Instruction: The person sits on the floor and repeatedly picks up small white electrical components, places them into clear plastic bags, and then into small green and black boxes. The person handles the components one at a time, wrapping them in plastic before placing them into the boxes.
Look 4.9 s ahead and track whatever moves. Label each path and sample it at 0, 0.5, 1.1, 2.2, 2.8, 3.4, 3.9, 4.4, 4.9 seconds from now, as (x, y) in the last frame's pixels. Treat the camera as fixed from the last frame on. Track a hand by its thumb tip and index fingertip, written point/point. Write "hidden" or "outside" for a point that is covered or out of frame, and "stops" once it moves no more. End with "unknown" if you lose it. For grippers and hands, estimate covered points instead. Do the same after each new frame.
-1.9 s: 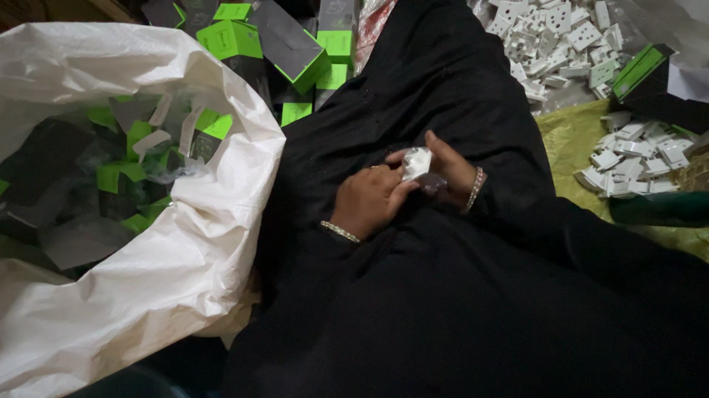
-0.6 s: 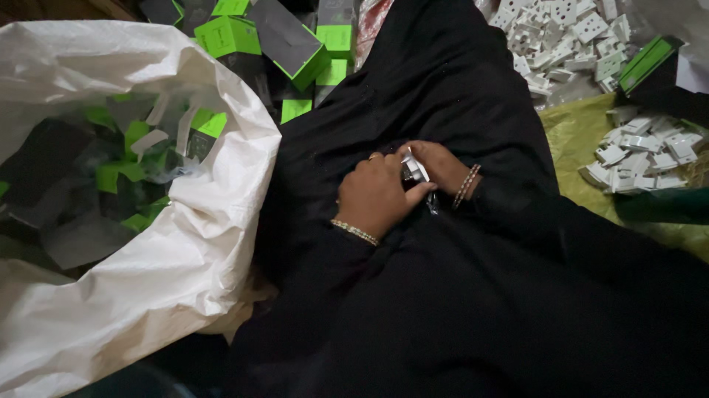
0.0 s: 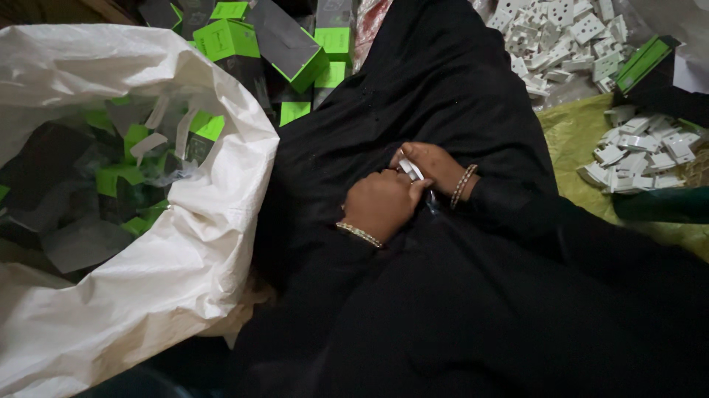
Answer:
white electrical socket: (410, 169) (402, 164) (401, 169) (416, 146) (406, 156) (399, 180) (404, 169) (413, 167) (399, 178)
small clear plastic bag: (431, 201) (422, 210) (422, 211) (429, 187) (425, 198) (417, 220) (419, 218) (425, 213) (428, 215)
left hand: (425, 185)/(398, 189) (400, 168)/(389, 179) (401, 175)/(396, 189) (427, 197)/(407, 183) (401, 170)/(396, 166) (407, 157)/(396, 150) (462, 82)/(446, 58) (406, 160)/(397, 155) (389, 165)/(386, 170)
right hand: (405, 145)/(393, 164) (411, 161)/(393, 166) (412, 153)/(407, 187) (425, 129)/(404, 156) (411, 144)/(395, 169) (397, 201)/(384, 173) (398, 185)/(389, 166) (400, 187)/(390, 168) (403, 200)/(398, 184)

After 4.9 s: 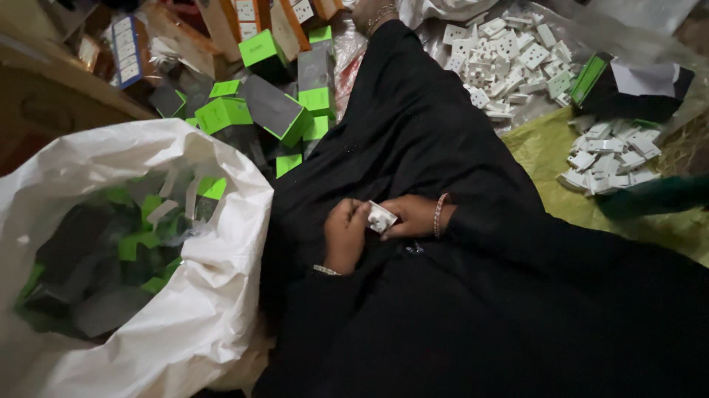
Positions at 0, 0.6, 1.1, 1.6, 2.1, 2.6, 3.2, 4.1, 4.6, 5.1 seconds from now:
white electrical socket: (380, 218) (383, 216) (368, 209) (352, 200) (375, 201) hidden hidden hidden hidden hidden
small clear plastic bag: (413, 249) (408, 246) (409, 240) (405, 231) (413, 242) (431, 188) (370, 222) (228, 242) hidden hidden
left hand: (367, 207)/(366, 211) (369, 210)/(368, 207) (362, 207)/(357, 199) (344, 195)/(336, 196) (361, 203)/(361, 205) (401, 227)/(380, 190) (365, 217)/(356, 208) (208, 250)/(192, 244) (161, 259)/(119, 249) (352, 191)/(336, 187)
right hand: (387, 237)/(381, 223) (384, 223)/(365, 206) (382, 217)/(374, 209) (390, 192)/(387, 196) (391, 198)/(387, 204) (427, 152)/(415, 136) (365, 205)/(347, 194) (365, 238)/(346, 223) (364, 247)/(350, 241) (381, 237)/(368, 231)

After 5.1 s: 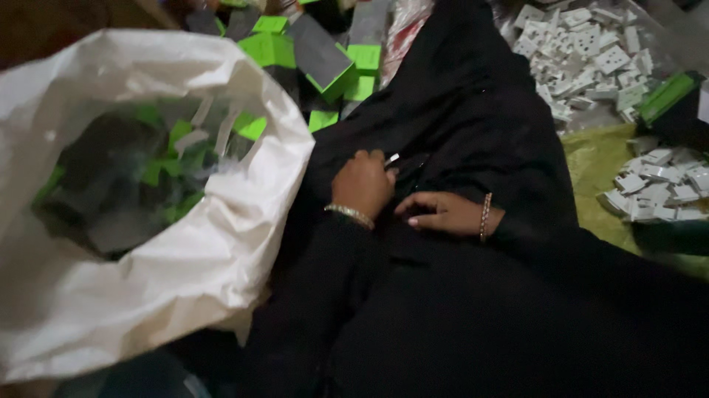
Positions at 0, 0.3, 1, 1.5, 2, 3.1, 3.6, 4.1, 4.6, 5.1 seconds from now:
green and black box: (271, 61) (271, 61) (276, 64) (423, 141) (416, 157) (405, 160) (401, 159) (396, 165) (403, 164) (426, 157)
left hand: (391, 168)/(376, 161) (339, 107)/(324, 103) (296, 91)/(243, 72) (397, 137)/(408, 143) (414, 177)/(395, 157) (412, 176)/(382, 153) (398, 174)/(376, 153) (384, 180)/(362, 146) (386, 182)/(374, 173) (379, 180)/(378, 161)
right hand: (411, 220)/(398, 211) (420, 196)/(405, 196) (416, 187)/(402, 192) (457, 141)/(422, 153) (429, 171)/(428, 147) (419, 190)/(434, 145) (412, 192)/(438, 145) (409, 196)/(431, 148) (408, 191)/(441, 138) (454, 165)/(439, 127)

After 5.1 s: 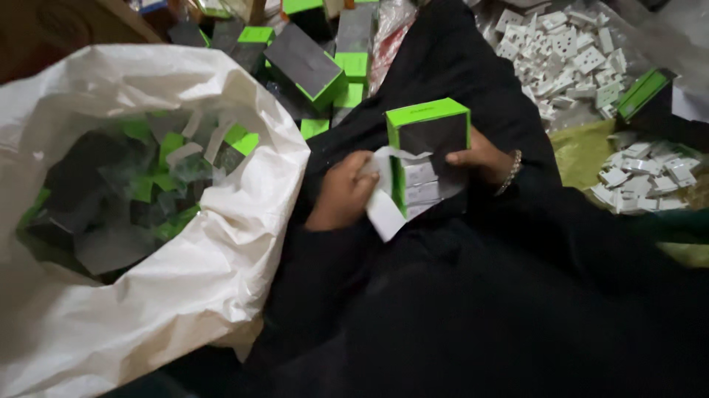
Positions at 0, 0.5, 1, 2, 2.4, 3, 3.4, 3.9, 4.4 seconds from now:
green and black box: (428, 149) (406, 131) (407, 171) (419, 152) (398, 180) (401, 169) (432, 167) (447, 180) (466, 140)
torn cardboard flap: (383, 193) hidden hidden (390, 178) (354, 190) (368, 170) (361, 155) (329, 147) (357, 161)
left hand: (375, 175)/(374, 156) (393, 176)/(397, 156) (423, 222)/(434, 208) (369, 200)/(372, 190) (350, 186)/(343, 178) (351, 198)/(345, 186) (348, 182)/(340, 181) (296, 168)/(284, 182) (323, 210)/(318, 193)
right hand: (450, 158)/(432, 120) (440, 136)/(444, 106) (422, 148)/(422, 129) (454, 145)/(445, 125) (419, 195)/(423, 142) (414, 186)/(431, 139) (466, 200)/(461, 135) (502, 198)/(483, 171) (501, 159)/(520, 110)

